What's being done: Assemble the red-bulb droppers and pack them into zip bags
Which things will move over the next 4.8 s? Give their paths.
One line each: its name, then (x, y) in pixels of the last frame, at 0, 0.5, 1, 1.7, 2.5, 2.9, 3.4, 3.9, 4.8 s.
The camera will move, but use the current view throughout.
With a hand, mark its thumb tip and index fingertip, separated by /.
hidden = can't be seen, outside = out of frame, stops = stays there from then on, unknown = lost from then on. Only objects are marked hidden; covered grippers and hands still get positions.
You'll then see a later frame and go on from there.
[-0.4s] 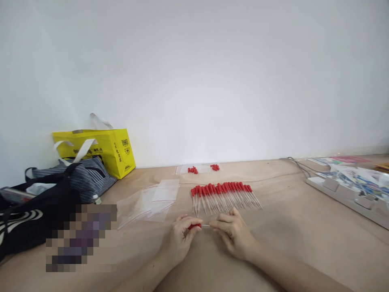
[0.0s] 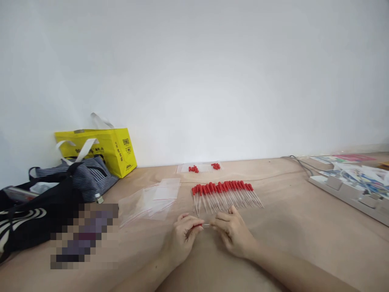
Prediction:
red rubber bulb: (196, 226) (196, 223) (204, 203) (211, 185) stops
clear dropper tube: (208, 225) (207, 223) hidden hidden (214, 197) stops
clear zip bag: (167, 190) (167, 190) (167, 190) (167, 190) (166, 190) (160, 190) (197, 251) (198, 245) (198, 242)
left hand: (201, 226)/(205, 226) (203, 224)/(206, 220) (215, 221)/(206, 198) (215, 206)/(208, 192) (165, 193)/(159, 189) (158, 186)/(156, 184) (186, 275)/(187, 258) (213, 263)/(212, 225) unknown
right hand: (218, 226)/(211, 229) (211, 221)/(211, 233) (234, 201)/(228, 194) (215, 193)/(214, 191) (225, 223)/(222, 220) (226, 221)/(223, 221) (225, 222)/(224, 225) (224, 241)/(220, 240) (222, 254)/(216, 248)

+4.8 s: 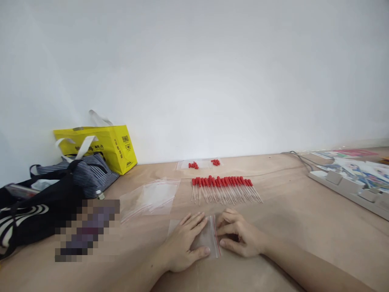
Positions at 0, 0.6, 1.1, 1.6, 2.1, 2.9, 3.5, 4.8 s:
clear zip bag: (196, 236) (199, 231) (200, 230) (200, 230) (203, 229) (200, 231) (202, 230) (203, 228)
red-bulb dropper: hidden hidden hidden (228, 186) (219, 211) (202, 234) (203, 231) (203, 231)
red-bulb dropper: hidden hidden hidden hidden hidden hidden (218, 186) (211, 218)
right hand: (221, 247)/(214, 242) (224, 269)/(212, 250) (218, 178)/(219, 177) (230, 170)/(230, 173) (228, 198)/(230, 203) (217, 229)/(214, 235) (211, 180)/(214, 181) (217, 209)/(221, 211)

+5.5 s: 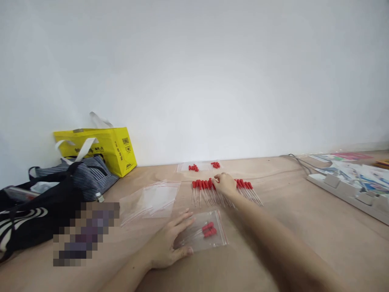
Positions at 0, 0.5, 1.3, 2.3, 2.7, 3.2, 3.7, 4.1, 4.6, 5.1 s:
red rubber bulb: (211, 182) (221, 188) (240, 201) (207, 219) (207, 219) (207, 219) (207, 219) hidden hidden hidden
clear dropper tube: hidden hidden (230, 211) (196, 229) (196, 229) (196, 229) (196, 229) hidden hidden hidden
red-bulb dropper: hidden hidden hidden hidden hidden (230, 189) (224, 209) (206, 223) (203, 227) (203, 227)
right hand: (213, 179)/(214, 179) (213, 173)/(213, 176) (242, 194)/(241, 197) (218, 214)/(218, 224) (217, 182)/(215, 181) (235, 175)/(233, 179) (232, 200)/(233, 204) (213, 217)/(214, 220) (223, 200)/(223, 203) (217, 188)/(217, 190)

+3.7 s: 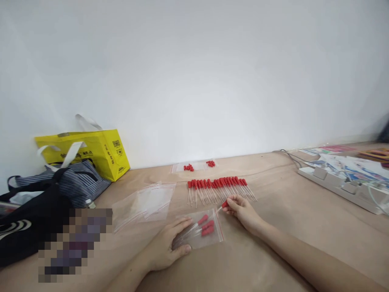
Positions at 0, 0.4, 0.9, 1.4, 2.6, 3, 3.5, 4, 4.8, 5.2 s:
clear zip bag: (199, 230) (197, 232) (197, 232) (198, 232) (199, 227) (199, 226) (198, 226) (197, 229) (189, 227) (187, 222)
red-bulb dropper: (219, 208) (202, 224) (199, 228) (199, 228) hidden hidden hidden hidden hidden hidden
red-bulb dropper: hidden hidden hidden (211, 185) (231, 215) (230, 214) (215, 226) (199, 236) hidden hidden
left hand: (189, 249)/(193, 222) (189, 249)/(194, 222) (189, 249)/(194, 222) (189, 249)/(194, 224) (190, 243)/(194, 221) (192, 243)/(194, 220) (191, 242)/(195, 220) (191, 242)/(195, 220) (195, 256)/(190, 245) (182, 247)/(185, 244)
right hand: (227, 199)/(229, 202) (209, 218)/(210, 220) (219, 199)/(218, 203) (212, 187)/(213, 190) (230, 209)/(238, 209) (229, 211)/(236, 213) (219, 228)/(221, 226) (208, 240)/(214, 235) (210, 232)/(204, 233) (210, 233)/(198, 231)

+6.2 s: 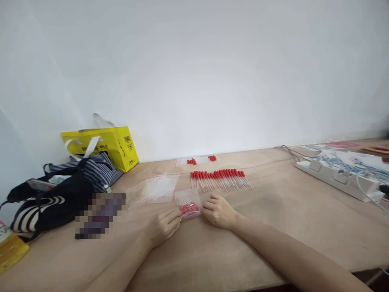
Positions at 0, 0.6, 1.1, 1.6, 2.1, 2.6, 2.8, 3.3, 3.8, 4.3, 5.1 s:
clear zip bag: (188, 204) (188, 202) (188, 202) (192, 204) (191, 210) (192, 199) (183, 190) (172, 183) stops
clear zip bag: (140, 195) (140, 195) (140, 195) (140, 195) (140, 195) (140, 195) (139, 194) (137, 194) (193, 199) (192, 204) (195, 208)
left hand: (180, 219)/(182, 223) (188, 214)/(195, 215) (192, 215)/(198, 215) (186, 218)/(188, 217) (183, 214)/(185, 205) (166, 196)/(166, 192) (158, 192)/(150, 188) (144, 189)/(145, 192) (196, 216)/(201, 205) (183, 217)/(191, 203) (194, 230)/(201, 205)
right hand: (202, 210)/(206, 216) (199, 211)/(203, 215) (198, 213)/(201, 218) (203, 214)/(205, 221) (202, 221)/(205, 224) (205, 201)/(206, 205) (194, 194)/(194, 196) (178, 190)/(178, 190) (218, 205)/(210, 191) (213, 205)/(211, 206) (216, 225)/(215, 224)

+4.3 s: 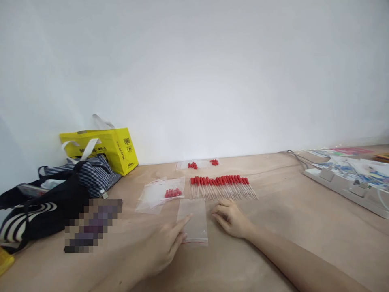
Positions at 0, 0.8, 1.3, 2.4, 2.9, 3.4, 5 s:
clear zip bag: (193, 221) (196, 227) (193, 221) (199, 217) (199, 215) (200, 219) (200, 221)
red-bulb dropper: hidden hidden hidden (201, 186) (207, 179) hidden (201, 222)
left hand: (183, 229)/(191, 213) (194, 246)/(202, 216) (199, 236)/(197, 212) (199, 235)/(199, 211) (199, 236)/(200, 212) (199, 233)/(200, 211) (192, 237)/(197, 219)
right hand: (216, 216)/(213, 217) (219, 241)/(217, 239) (216, 251)/(206, 233) (199, 179)/(202, 177) (203, 172)/(204, 173) unknown

